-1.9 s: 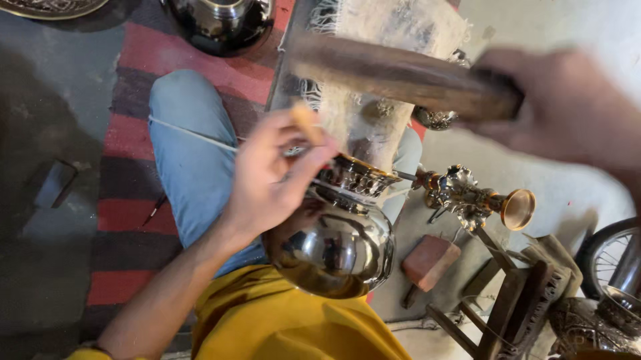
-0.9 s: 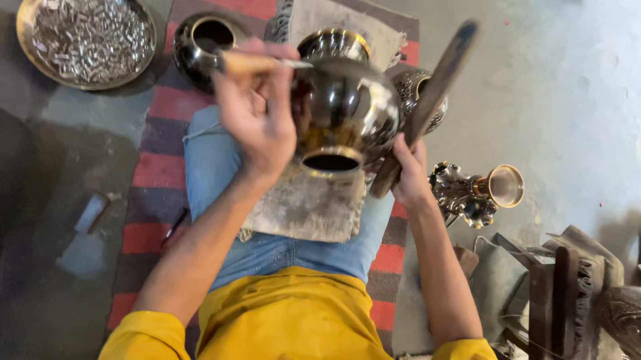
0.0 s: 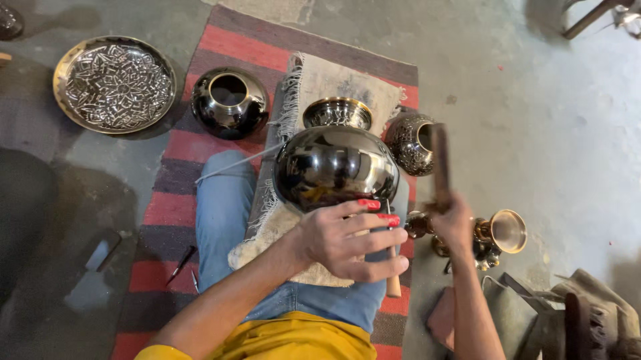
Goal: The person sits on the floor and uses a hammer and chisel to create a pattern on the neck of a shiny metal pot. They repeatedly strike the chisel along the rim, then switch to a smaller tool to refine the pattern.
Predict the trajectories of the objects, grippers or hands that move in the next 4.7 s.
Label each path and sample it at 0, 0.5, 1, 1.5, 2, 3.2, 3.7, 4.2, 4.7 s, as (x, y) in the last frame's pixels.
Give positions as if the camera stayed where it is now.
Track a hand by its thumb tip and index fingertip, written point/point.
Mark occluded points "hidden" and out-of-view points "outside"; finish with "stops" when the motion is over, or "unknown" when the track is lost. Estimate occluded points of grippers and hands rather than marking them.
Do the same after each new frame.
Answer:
shiny dark metal pot with engraved neck: (335, 162) (344, 130) (337, 117) (339, 159) (333, 166) stops
small chisel with light wooden handle: (392, 255) (252, 126) (260, 101) (160, 153) (239, 184) (404, 98) (404, 123) (401, 135) (412, 151)
dark wooden hammering stick: (441, 170) (427, 200) (418, 183) (412, 150) (428, 186) (452, 180) (451, 177) (454, 171) (453, 158)
left hand: (388, 258)/(404, 261) (291, 128)/(277, 110) (281, 110)/(254, 89) (174, 150)/(159, 134) (241, 175)/(251, 186) (371, 113)/(394, 98) (322, 116)/(344, 106) (321, 116)/(342, 108) (276, 151)/(294, 143)
right hand: (419, 206)/(427, 202) (388, 225)/(393, 208) (379, 226)/(384, 204) (392, 172)/(392, 160) (403, 198)/(410, 192) (415, 201)/(420, 194) (400, 182)/(412, 182) (397, 177)/(405, 176) (407, 165)/(429, 156)

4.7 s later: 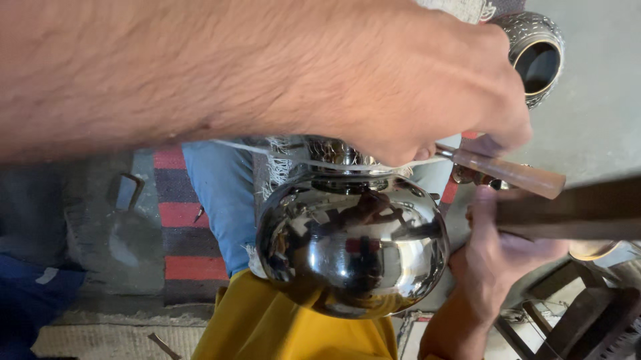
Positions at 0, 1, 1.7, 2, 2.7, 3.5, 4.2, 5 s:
small chisel with light wooden handle: (496, 168) (531, 181) (547, 189) (534, 201) (566, 174) (600, 159) (438, 194) (438, 197)
dark wooden hammering stick: (571, 212) (567, 231) (574, 240) (566, 240) (616, 241) (620, 250) (622, 259) outside
left hand: (274, 148)/(301, 132) (144, 218)/(148, 209) (132, 206)/(134, 199) (131, 206)/(137, 200) (121, 211)/(125, 211) (124, 223)/(135, 210) (373, 152)/(398, 141) (370, 156)/(403, 148)
right hand: (479, 191)/(524, 192) (513, 197)/(579, 204) (521, 195)/(558, 190) (507, 197)/(531, 193) (556, 208)/(615, 217) (563, 223)/(588, 219) (588, 223)/(587, 222) (606, 226)/(617, 225)

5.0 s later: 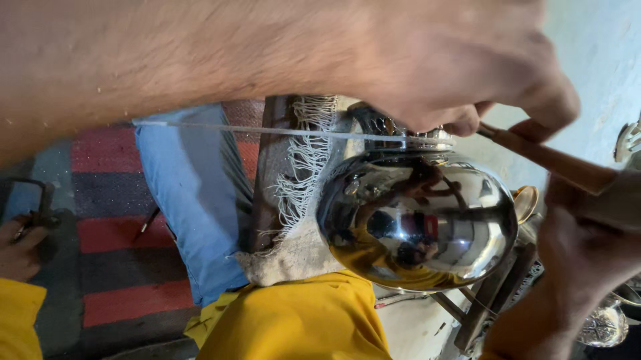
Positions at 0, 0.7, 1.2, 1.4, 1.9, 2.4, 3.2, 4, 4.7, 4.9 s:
small chisel with light wooden handle: (543, 156) (524, 152) (506, 138) (463, 132) (446, 124) (464, 150) (323, 100) (490, 121) (435, 150) (445, 144)
dark wooden hammering stick: (611, 202) (623, 161) (625, 103) (556, 128) (555, 129) (640, 165) (546, 208) (523, 176) (529, 172) (539, 168)
left hand: (464, 129)/(496, 121) (461, 133)/(517, 132) (438, 132)/(502, 111) (437, 128)/(501, 125) (422, 141)/(481, 122) (410, 139)/(455, 129) (361, 141)/(326, 80) (315, 142)/(338, 125) (80, 232)/(84, 216) (91, 218)/(98, 201)
right hand: (580, 183)/(588, 181) (587, 168)/(601, 173) (604, 170)/(612, 179) (573, 169)/(585, 189) (578, 174)/(599, 177) (586, 177)/(606, 173) (454, 216)/(455, 204) (459, 182)/(475, 177) (469, 164)/(474, 174) (482, 161)/(508, 164)

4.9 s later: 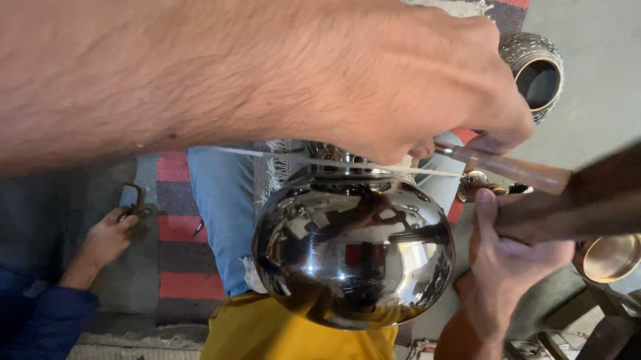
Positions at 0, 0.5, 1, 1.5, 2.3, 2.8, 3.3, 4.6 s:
small chisel with light wooden handle: (499, 165) (506, 177) (517, 171) (522, 175) (499, 179) (476, 172) (455, 185) (409, 178)
dark wooden hammering stick: (571, 205) (563, 225) (560, 240) (559, 246) (581, 242) (635, 252) (613, 254) (639, 261)
left hand: (144, 218)/(153, 206) (134, 224)/(146, 214) (141, 218)/(149, 208) (190, 199)/(201, 189) (415, 147)/(453, 143) (418, 149)/(450, 134) (410, 144)/(448, 133) (355, 143)/(396, 147)
right hand: (486, 190)/(523, 196) (468, 206)/(505, 206) (495, 202)/(531, 207) (491, 207)/(544, 208) (506, 209)/(548, 214) (578, 226)/(619, 219) (550, 219)/(578, 218) (608, 230)/(601, 227)

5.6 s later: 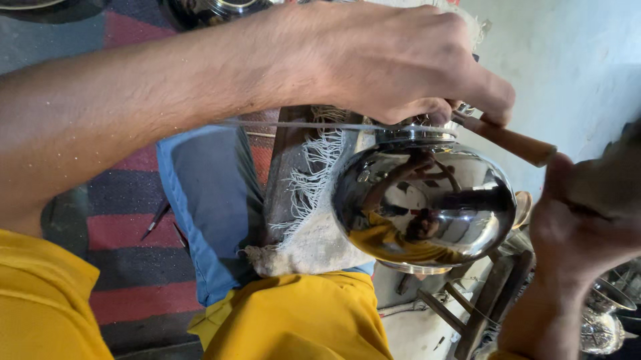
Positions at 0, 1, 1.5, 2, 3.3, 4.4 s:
shiny dark metal pot with engraved neck: (423, 197) (423, 197) (423, 192) (378, 186) (432, 200) (432, 200)
small chisel with light wooden handle: (501, 136) (472, 137) (322, 104) (579, 80) (526, 153) (538, 148)
dark wooden hammering stick: (606, 182) outside (585, 244) (465, 189) (532, 202) (555, 199)
left hand: (444, 123)/(488, 116) (424, 121)/(473, 118) (356, 115)/(335, 81) (561, 119)/(598, 63) (490, 135)/(530, 130) (489, 133)/(530, 129)
right hand: (569, 160)/(585, 167) (575, 165)/(583, 174) (498, 257)/(503, 240) (420, 229)/(409, 218) (470, 176)/(482, 178) (499, 186)/(513, 188)

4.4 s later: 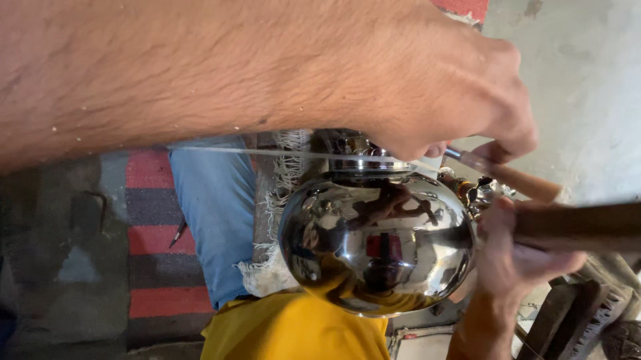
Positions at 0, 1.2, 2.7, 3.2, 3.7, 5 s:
small chisel with light wooden handle: (501, 173) (505, 162) (475, 161) (464, 149) (456, 151) hidden
dark wooden hammering stick: (573, 227) (610, 224) outside outside outside (505, 138)
left hand: (440, 155)/(493, 149) (434, 142)/(494, 120) (408, 147)/(481, 134) (394, 137)/(452, 126) (391, 147)/(450, 130) (356, 152)/(391, 139)
right hand: (499, 208)/(518, 211) (550, 193)/(563, 203) (585, 197)/(599, 204) (625, 194)/(640, 208) (613, 187)/(631, 207) (631, 170)/outside

